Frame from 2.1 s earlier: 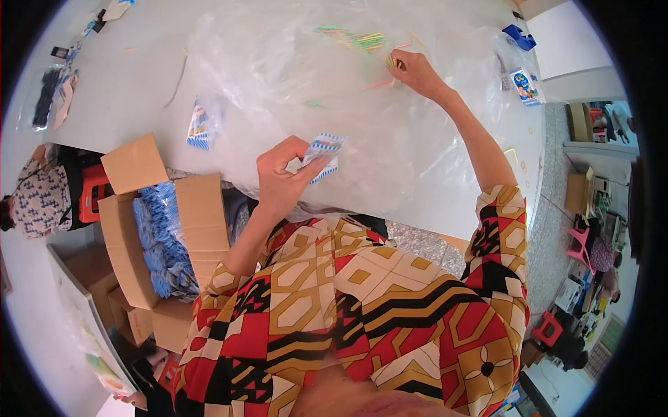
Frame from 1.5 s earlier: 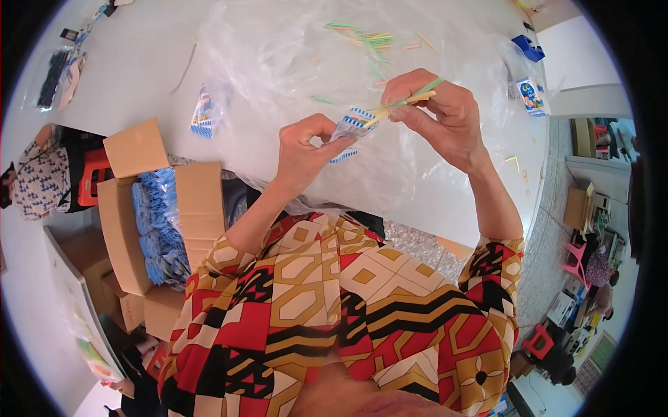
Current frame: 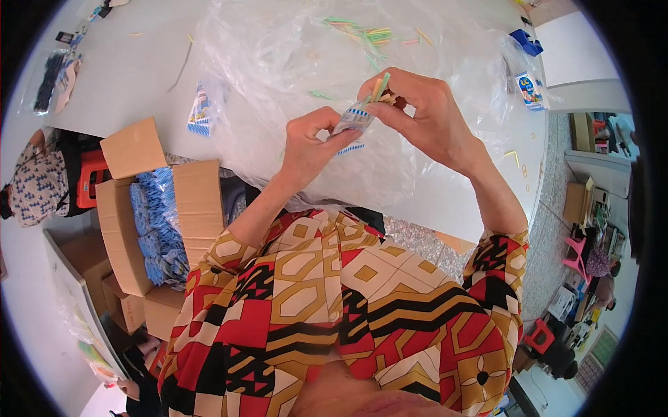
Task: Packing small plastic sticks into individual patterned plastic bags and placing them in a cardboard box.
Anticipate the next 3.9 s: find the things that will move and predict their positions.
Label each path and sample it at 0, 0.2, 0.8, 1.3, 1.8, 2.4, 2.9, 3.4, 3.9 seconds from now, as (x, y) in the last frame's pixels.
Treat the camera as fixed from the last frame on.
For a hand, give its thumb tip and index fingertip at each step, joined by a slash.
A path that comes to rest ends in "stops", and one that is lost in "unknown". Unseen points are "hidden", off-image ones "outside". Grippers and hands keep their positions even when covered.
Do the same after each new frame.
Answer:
blue-and-white patterned plastic bag: (353, 126) (355, 122) (355, 126) (341, 127) (339, 124) (334, 125) (336, 122) (359, 105) (362, 109)
bunch of green, yellow and pink plastic sticks: hidden hidden hidden (380, 35) (378, 38) (361, 29) (375, 22) (416, 40) (402, 64)
left hand: (353, 134)/(343, 134) (355, 131)/(344, 131) (351, 135)/(345, 131) (340, 136)/(338, 128) (335, 132)/(336, 123) (333, 136)/(333, 126) (337, 131)/(336, 122) (355, 112)/(352, 106) (360, 115)/(353, 113)
right hand: (375, 107)/(368, 99) (379, 97)/(368, 90) (385, 81)/(368, 67) (395, 35)/(382, 27) (391, 32)/(382, 27) (367, 28)/(363, 26) (376, 27)/(374, 27) (413, 43)/(408, 40) (395, 72)/(393, 70)

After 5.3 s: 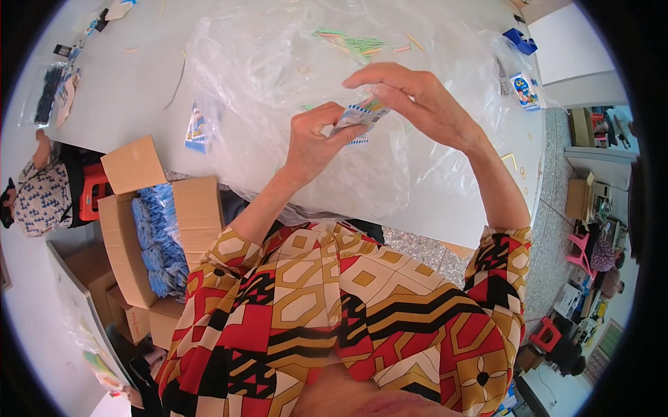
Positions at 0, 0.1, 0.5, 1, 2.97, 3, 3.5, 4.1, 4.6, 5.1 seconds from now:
blue-and-white patterned plastic bag: (360, 118) (358, 123) (356, 111) (353, 104) hidden hidden hidden hidden hidden hidden
blue-and-white patterned plastic bag: (196, 128) (196, 128) (196, 128) (196, 128) (196, 128) (196, 128) (204, 121) (176, 125) (325, 160) (346, 154)
left hand: (359, 128)/(349, 126) (361, 129)/(352, 127) (360, 120)/(358, 113) (329, 105)/(332, 107) (196, 129)/(184, 120) (199, 120)/(186, 113) (213, 95)/(203, 97) (162, 113)/(165, 116) (282, 131)/(285, 133) (321, 151)/(320, 141)
right hand: (373, 103)/(355, 89) (370, 108)/(349, 92) (386, 83)/(369, 63) (382, 102)/(372, 96) (380, 118)/(374, 118) (383, 120)/(377, 120) (398, 132)/(392, 132) (369, 130)/(363, 122) (321, 150)/(328, 139) (347, 142)/(352, 138)

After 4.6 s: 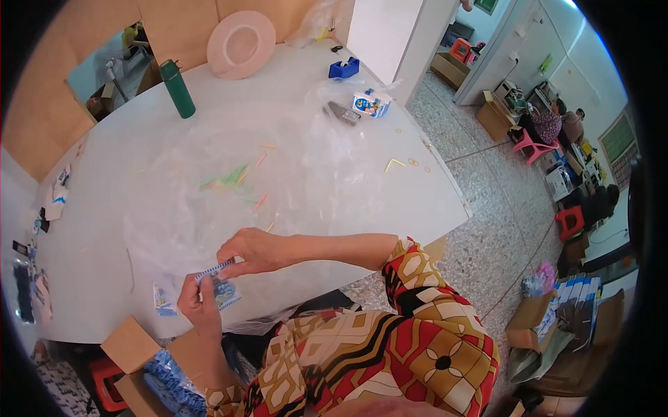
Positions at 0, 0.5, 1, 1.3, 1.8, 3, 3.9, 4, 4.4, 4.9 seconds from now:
blue-and-white patterned plastic bag: (217, 284) (230, 273) (236, 269) (231, 273) (218, 282) (219, 287) stops
left hand: (202, 279)/(206, 279) (234, 278)/(232, 272) (248, 267)/(245, 274) (248, 269)/(244, 278) (232, 283)/(230, 291) (233, 289)/(231, 293) stops
right hand: (228, 278)/(230, 268) (239, 264)/(243, 258) (254, 245)/(239, 234) (251, 251)/(237, 246) (214, 184)/(211, 179) (216, 189)/(215, 186) (222, 183)/(222, 181) (223, 184)/(223, 182) (219, 192)/(210, 176) (226, 194)/(224, 185)

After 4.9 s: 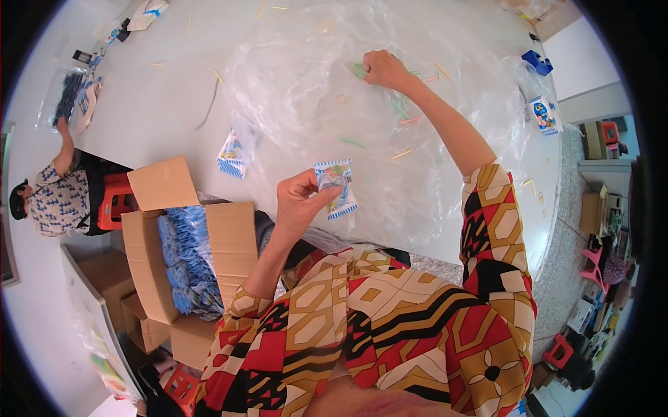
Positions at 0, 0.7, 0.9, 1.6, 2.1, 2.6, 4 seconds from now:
blue-and-white patterned plastic bag: (336, 188) (340, 186) (343, 185) (368, 167) (377, 159) (373, 155) (362, 164)
bunch of green and pink plastic sticks: (361, 70) (375, 61) (387, 64) (400, 116) (392, 127) hidden hidden
left hand: (337, 189)/(330, 192) (338, 189)/(336, 182) (342, 189)/(341, 178) (366, 170)/(357, 172) (375, 161)/(367, 164) (373, 158)/(371, 151) (361, 167)/(362, 159)
right hand: (366, 79)/(368, 70) (366, 69)/(376, 73) (377, 72)/(384, 76) (390, 135)/(388, 132) (393, 137)/(386, 133) (397, 131)/(382, 125) (442, 64)/(438, 61)

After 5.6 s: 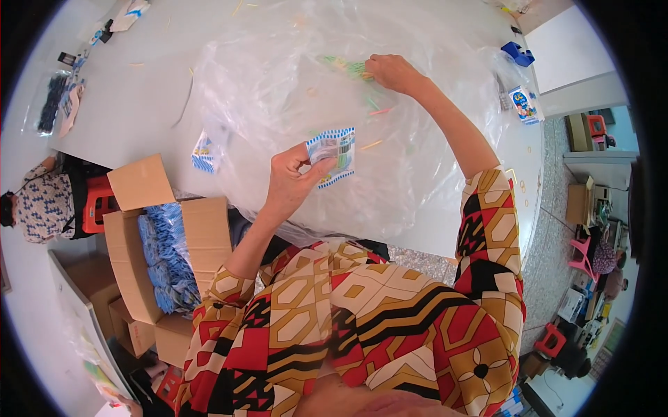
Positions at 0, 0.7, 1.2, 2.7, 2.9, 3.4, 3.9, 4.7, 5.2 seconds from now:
blue-and-white patterned plastic bag: (333, 156) (333, 157) (342, 150) (351, 150) (353, 150) (360, 147) (354, 150) (274, 167) (295, 175)
small bunch of yellow, pink and green plastic sticks: (366, 71) (362, 68) (393, 65) (373, 126) (371, 125) hidden hidden hidden hidden
left hand: (331, 162)/(332, 153) (331, 164)/(333, 153) (336, 154)/(328, 156) (348, 157)/(339, 155) (351, 158)/(343, 155) (353, 157)/(349, 154) (353, 157)/(348, 153) (273, 173)/(272, 161) (290, 184)/(288, 181)
right hand: (375, 71)/(374, 71) (372, 69)/(370, 67) (391, 67)/(388, 68) (373, 138)/(373, 137) (370, 133)/(365, 134) (377, 118)/(357, 128) (367, 132)/(344, 126) (324, 148)/(322, 145) (339, 151)/(337, 147)

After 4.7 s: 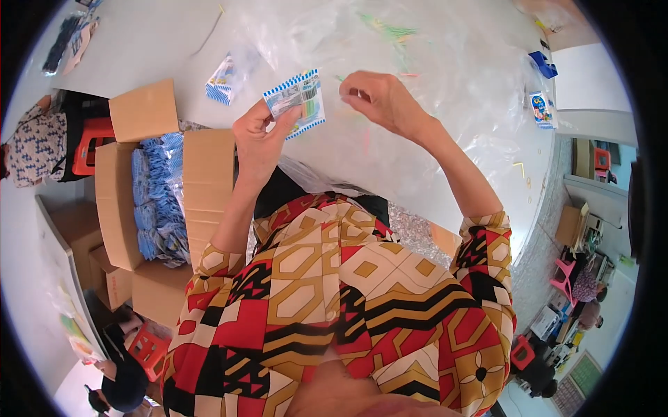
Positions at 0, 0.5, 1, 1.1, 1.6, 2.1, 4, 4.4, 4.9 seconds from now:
blue-and-white patterned plastic bag: (296, 104) (317, 117) (335, 122) (334, 126) (332, 137) (305, 143) (337, 155) (301, 156) (296, 176)
left hand: (295, 110)/(296, 98) (310, 126)/(308, 123) (328, 132)/(327, 128) (330, 135)/(328, 129) (332, 147)/(327, 141) (304, 152)/(307, 140) (310, 165)/(314, 155) (284, 173)/(290, 168) (287, 187)/(284, 181)
right hand: (349, 99)/(347, 95) (360, 108)/(359, 104) (360, 107)/(350, 105) (355, 112)/(345, 110) (341, 144)/(329, 124) (381, 130)/(372, 112) (360, 148)/(353, 141) (324, 147)/(321, 143) (299, 182)/(296, 166)

